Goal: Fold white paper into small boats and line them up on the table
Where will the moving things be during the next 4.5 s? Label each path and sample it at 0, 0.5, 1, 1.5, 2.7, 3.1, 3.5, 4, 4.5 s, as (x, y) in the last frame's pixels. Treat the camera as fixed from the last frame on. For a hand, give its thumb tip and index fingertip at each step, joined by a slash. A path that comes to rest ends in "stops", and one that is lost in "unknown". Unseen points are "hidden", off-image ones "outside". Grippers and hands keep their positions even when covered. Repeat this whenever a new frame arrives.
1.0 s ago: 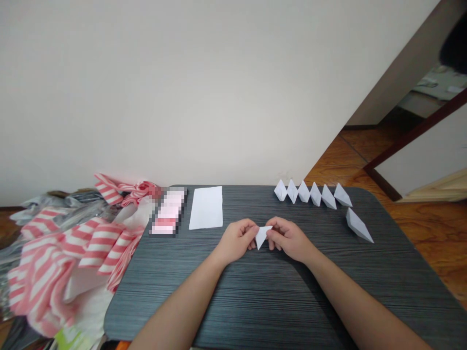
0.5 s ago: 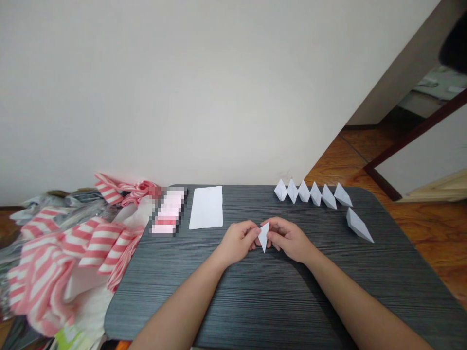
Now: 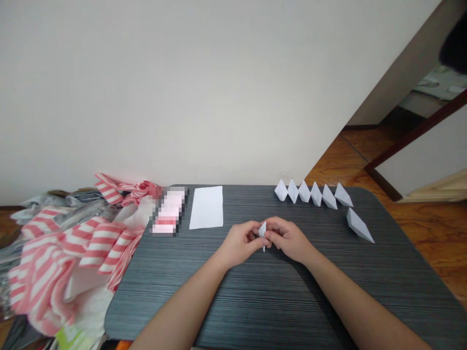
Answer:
left hand: (269, 242)/(268, 233) (267, 241)/(265, 233) (265, 234)/(265, 229) (260, 231)/(262, 217) (262, 233)/(262, 236) (262, 236)/(262, 241) (263, 240)/(262, 245) (263, 239)/(262, 250) (266, 239)/(264, 248)
right hand: (266, 234)/(263, 230) (265, 235)/(256, 230) (266, 234)/(257, 222) (273, 228)/(259, 223) (267, 231)/(262, 230) (266, 231)/(268, 238) (266, 232)/(264, 237) (266, 231)/(264, 235) (266, 232)/(267, 239)

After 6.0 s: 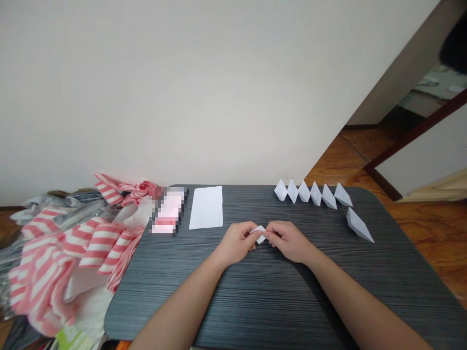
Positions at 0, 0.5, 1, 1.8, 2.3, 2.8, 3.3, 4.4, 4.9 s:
white paper boat: (260, 234) (262, 237) (262, 237) (261, 225) (262, 221) (261, 223) (262, 224) stops
left hand: (262, 231)/(262, 239) (262, 231)/(263, 243) (259, 229)/(261, 241) (252, 219)/(252, 220) (248, 217)/(247, 219) (254, 222)/(256, 218) (255, 222)/(253, 225) (261, 229)/(261, 232) (260, 229)/(260, 232)
right hand: (265, 233)/(270, 243) (265, 231)/(266, 238) (267, 230)/(268, 237) (273, 223)/(273, 227) (278, 218)/(278, 221) (277, 219)/(277, 222) (277, 219)/(277, 222) (267, 228)/(268, 233) (265, 230)/(267, 236)

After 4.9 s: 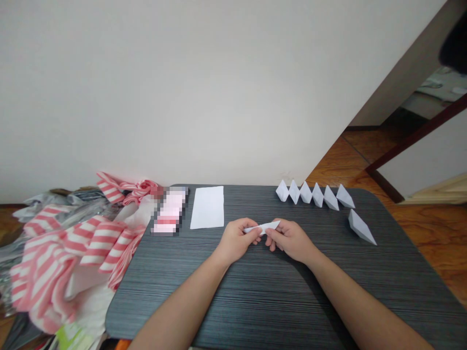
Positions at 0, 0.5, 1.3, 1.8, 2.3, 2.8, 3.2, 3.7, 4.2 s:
left hand: (261, 229)/(261, 232) (266, 237)/(266, 243) stops
right hand: (266, 231)/(268, 236) (267, 233)/(268, 240) (269, 232)/(269, 239) (266, 233)/(268, 240) (267, 231)/(268, 236) (269, 228)/(272, 237) (274, 223)/(275, 235) (278, 218)/(275, 232) (268, 230)/(270, 238)

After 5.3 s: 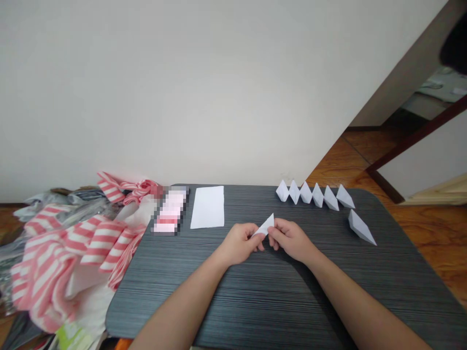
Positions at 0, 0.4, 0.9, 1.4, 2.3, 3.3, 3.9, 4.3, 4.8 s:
left hand: (265, 234)/(263, 245) (264, 233)/(263, 244) (262, 229)/(266, 240) (260, 227)/(261, 228) (261, 232)/(259, 231) (261, 230)/(263, 234) stops

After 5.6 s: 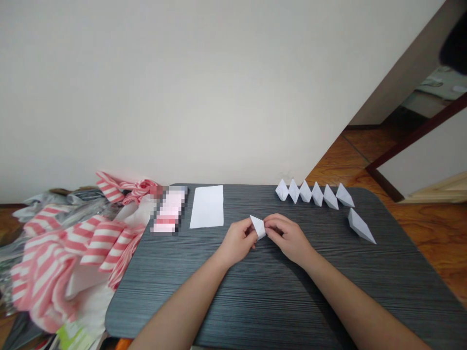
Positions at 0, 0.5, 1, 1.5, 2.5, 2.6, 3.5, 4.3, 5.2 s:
white paper boat: (258, 227) (258, 228) (258, 228) (259, 227) (261, 228) (265, 232) (263, 225) (268, 212) (349, 229)
left hand: (261, 232)/(263, 232) (260, 233)/(263, 232) (259, 233)/(263, 233) (260, 233)/(263, 233) (259, 232)/(263, 238) (262, 235)/(265, 243) (254, 221)/(253, 220) (259, 225)/(259, 226) (260, 227)/(261, 230)
right hand: (269, 229)/(264, 232) (268, 230)/(261, 230) (268, 231)/(262, 233) (269, 230)/(264, 234) (273, 227)/(267, 218) (272, 229)/(264, 217) (267, 239)/(267, 232) (282, 223)/(276, 222) (361, 248)/(356, 242)

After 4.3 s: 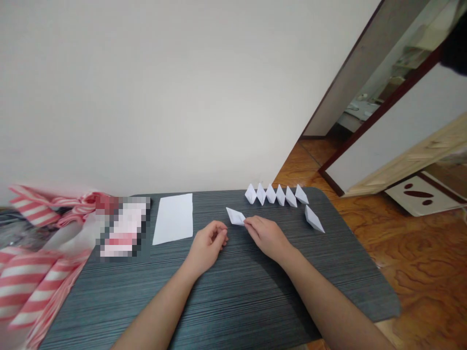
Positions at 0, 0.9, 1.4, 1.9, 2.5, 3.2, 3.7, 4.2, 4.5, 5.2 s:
white paper boat: (236, 217) (304, 224) stops
white paper sheet: (174, 218) (174, 218) (174, 218) (174, 218) (171, 217) (175, 217) (187, 203) (231, 221) (231, 226) (232, 239)
left hand: (227, 232)/(228, 232) (228, 234)/(229, 236) (227, 233)/(229, 237) (224, 233)/(227, 230) (183, 220)/(177, 209) (182, 219)/(177, 213) (185, 216)/(183, 199) (217, 224)/(228, 220) (214, 225)/(221, 223) (215, 226)/(217, 225)
right hand: (249, 226)/(244, 226) (313, 240)/(310, 235) (309, 237)/(308, 230) (281, 248)/(275, 241) (241, 234)/(236, 231) (244, 230)/(240, 228) (244, 229)/(239, 228) (239, 231)/(236, 230) (244, 228)/(242, 230) (248, 226)/(242, 225)

